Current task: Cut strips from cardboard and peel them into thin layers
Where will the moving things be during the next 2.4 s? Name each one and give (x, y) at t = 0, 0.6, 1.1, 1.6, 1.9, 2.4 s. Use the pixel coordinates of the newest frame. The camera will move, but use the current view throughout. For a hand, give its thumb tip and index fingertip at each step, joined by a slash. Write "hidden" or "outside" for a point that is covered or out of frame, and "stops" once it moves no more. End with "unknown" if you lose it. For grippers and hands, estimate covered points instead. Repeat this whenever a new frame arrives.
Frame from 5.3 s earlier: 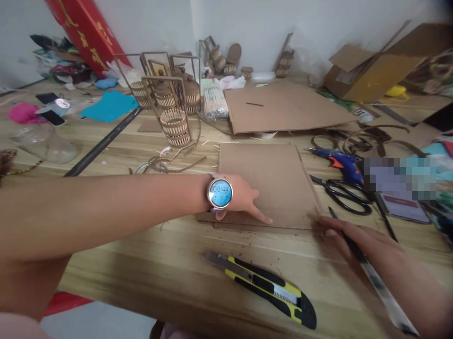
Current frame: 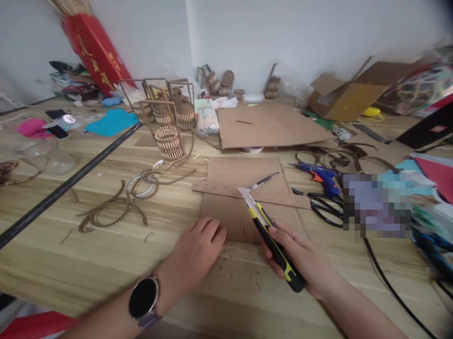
yellow and black utility knife: (274, 242) (282, 243) (261, 221) (253, 228) stops
small rectangular cardboard sheet: (248, 202) (244, 196) (245, 197) (246, 192) (245, 192) hidden
left hand: (218, 240)/(222, 233) (186, 222)/(207, 215) (230, 191)/(235, 182) (248, 212)/(255, 192) (249, 212)/(255, 192) unknown
right hand: (264, 224)/(266, 239) (276, 239)/(269, 232) (252, 225)/(251, 228) (249, 228)/(245, 225) stops

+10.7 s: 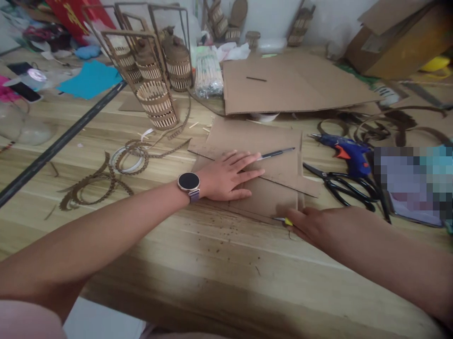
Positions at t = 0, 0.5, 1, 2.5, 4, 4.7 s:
yellow and black utility knife: hidden hidden hidden (283, 235) (279, 222) (250, 226)
small rectangular cardboard sheet: (251, 169) (253, 169) (252, 170) (260, 181) (262, 178) (261, 175)
left hand: (250, 194)/(263, 172) (249, 194)/(262, 171) (250, 194)/(262, 171) (243, 178)/(245, 163) (260, 196)/(259, 165) (261, 201)/(263, 165)

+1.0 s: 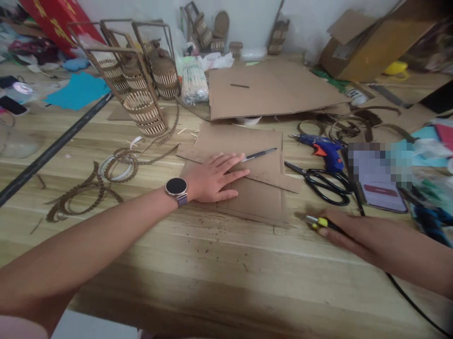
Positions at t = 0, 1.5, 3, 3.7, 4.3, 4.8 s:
yellow and black utility knife: hidden (264, 229) (262, 218) (238, 225) (251, 223) (269, 221)
small rectangular cardboard sheet: (238, 170) (245, 181) (248, 178) (247, 175) stops
left hand: (237, 194)/(248, 171) (229, 179)/(231, 164) (247, 195)/(245, 165) (247, 200)/(248, 165) stops

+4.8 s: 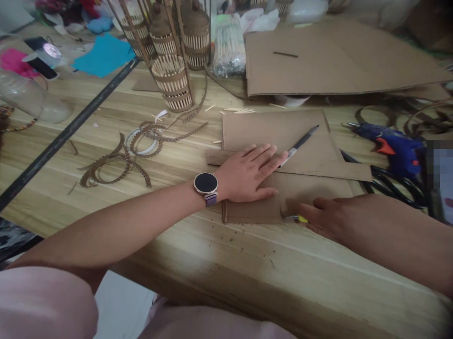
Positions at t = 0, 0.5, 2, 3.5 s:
yellow and black utility knife: (303, 220) (296, 220) (292, 222) (307, 222)
right hand: (325, 219)/(312, 226) (290, 218)/(299, 222) (316, 217)/(301, 223) (314, 218)/(318, 226)

